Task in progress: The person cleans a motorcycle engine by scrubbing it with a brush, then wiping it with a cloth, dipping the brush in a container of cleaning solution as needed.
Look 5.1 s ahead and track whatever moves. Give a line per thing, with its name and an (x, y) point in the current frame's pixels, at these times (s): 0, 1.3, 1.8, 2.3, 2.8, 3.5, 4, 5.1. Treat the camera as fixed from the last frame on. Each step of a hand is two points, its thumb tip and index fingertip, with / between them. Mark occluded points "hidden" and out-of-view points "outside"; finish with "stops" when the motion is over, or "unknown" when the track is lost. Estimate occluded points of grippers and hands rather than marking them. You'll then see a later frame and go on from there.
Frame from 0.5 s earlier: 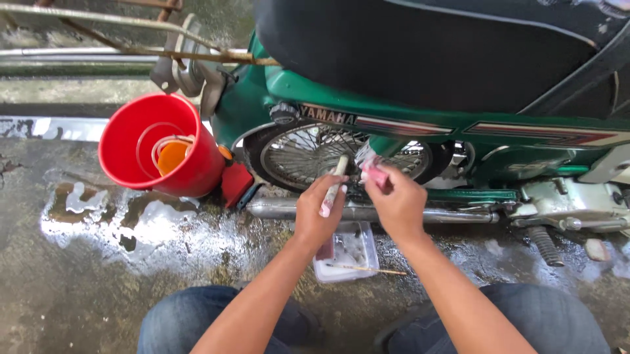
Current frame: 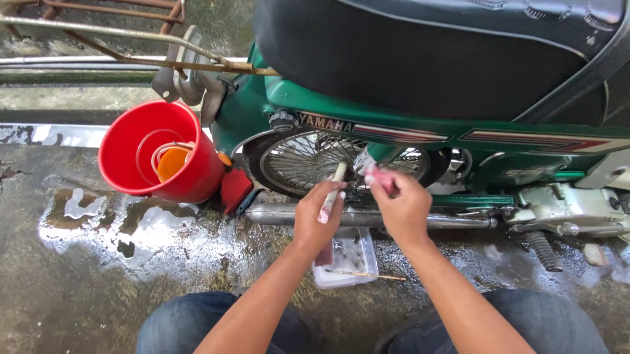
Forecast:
white-handled brush: (333, 192) (322, 186) (305, 184) (324, 191) (341, 196) (341, 187) (346, 190) (343, 194)
pink soapy sponge: (380, 178) (365, 171) (344, 164) (372, 173) (385, 175) (380, 169) (393, 171) (381, 175)
left hand: (340, 196)/(345, 186) (331, 194)/(334, 184) (315, 189)/(318, 181) (336, 197)/(340, 187) (352, 205)/(353, 193) (353, 193)/(355, 186) (358, 192)/(363, 186) (355, 197)/(359, 189)
right hand: (367, 181)/(375, 177) (363, 175)/(377, 186) (348, 167)/(357, 172) (374, 172)/(386, 178) (387, 178)/(397, 187) (377, 176)/(382, 185) (385, 172)/(391, 184) (383, 177)/(394, 174)

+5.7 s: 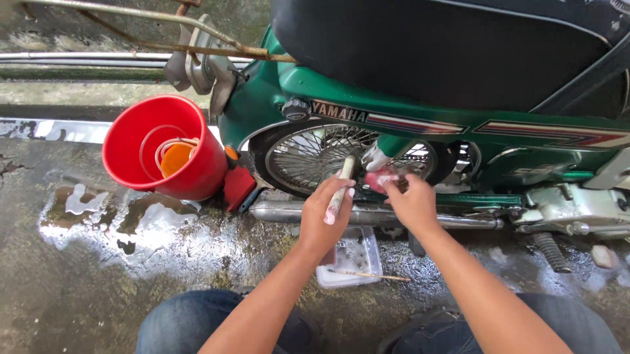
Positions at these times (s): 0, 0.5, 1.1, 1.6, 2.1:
right hand: (384, 185)/(395, 194) (389, 174)/(390, 173) (377, 186)/(379, 183) (387, 177)/(392, 174) (377, 187)/(377, 186)

